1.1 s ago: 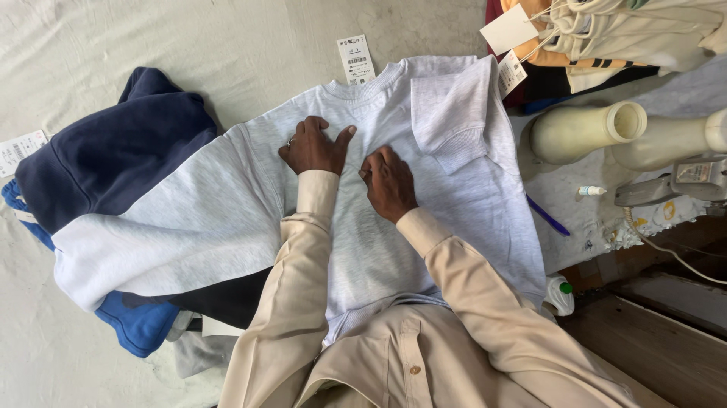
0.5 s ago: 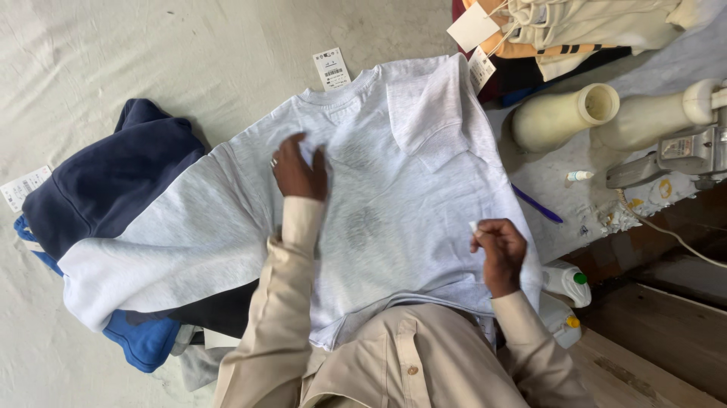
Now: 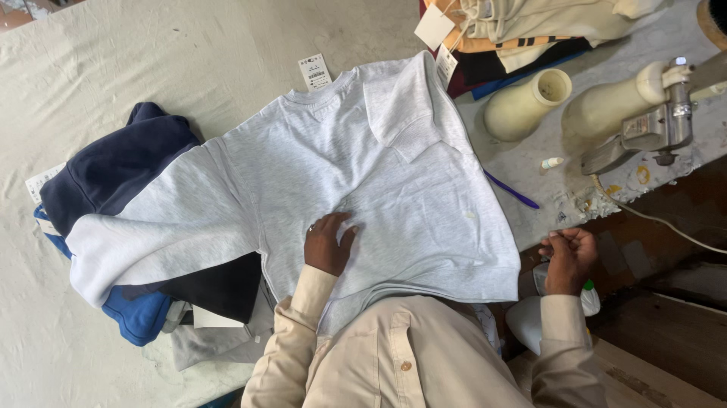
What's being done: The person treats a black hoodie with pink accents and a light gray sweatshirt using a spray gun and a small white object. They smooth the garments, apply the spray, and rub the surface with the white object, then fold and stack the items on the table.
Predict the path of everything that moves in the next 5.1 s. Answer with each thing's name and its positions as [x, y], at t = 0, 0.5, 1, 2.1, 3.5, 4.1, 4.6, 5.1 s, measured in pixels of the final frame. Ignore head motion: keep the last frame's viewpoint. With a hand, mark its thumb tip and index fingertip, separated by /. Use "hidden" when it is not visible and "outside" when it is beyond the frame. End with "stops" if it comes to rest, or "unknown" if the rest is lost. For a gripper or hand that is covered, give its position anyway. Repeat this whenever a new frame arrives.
light gray sweatshirt: [358, 198] [356, 198] [348, 193] [357, 195] [334, 203] [326, 200] [335, 199] [346, 199]
metal spray gun with cream bottle: [638, 122] [638, 122] [641, 122] [453, 272] [645, 107] stops
left hand: [354, 228]/[346, 216] [313, 159]/[301, 161] [308, 152]/[304, 163] [307, 153]/[307, 163] [200, 284]/[194, 285] [132, 263]/[128, 272] unknown
right hand: [552, 231]/[565, 228] [596, 209]/[606, 203] [610, 123]/[621, 124] [446, 307]/[469, 280] [581, 179]/[606, 166] [467, 224]/[473, 223] [611, 207]/[609, 208] [541, 213]/[536, 216]

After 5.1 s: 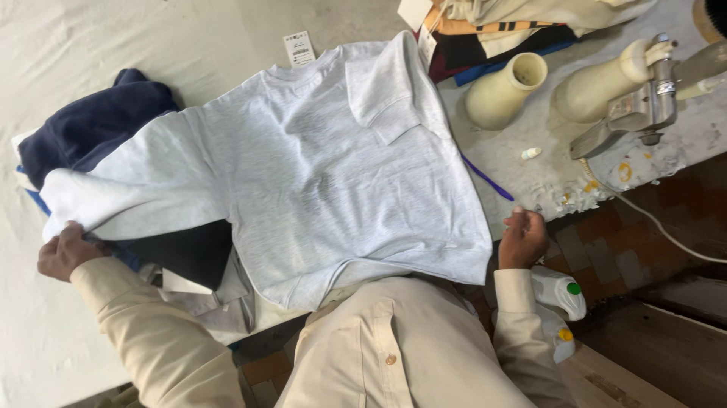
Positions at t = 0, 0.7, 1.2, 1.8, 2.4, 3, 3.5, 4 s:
light gray sweatshirt: [329, 181] [318, 182] [340, 182] [326, 189] [347, 188] [336, 197] stops
left hand: [63, 213]/[65, 221] outside [374, 194]/[370, 153] [282, 290]/[265, 283] [280, 326]/[288, 312] [281, 320]/[267, 331] [276, 386]/[273, 388] [257, 371]/[260, 366]
right hand: [521, 205]/[517, 209] [376, 123]/[382, 112] [388, 107]/[396, 90] [391, 101]/[383, 77] [494, 260]/[496, 256] [459, 227]/[477, 213] [367, 265]/[371, 253] [372, 272]/[378, 260]

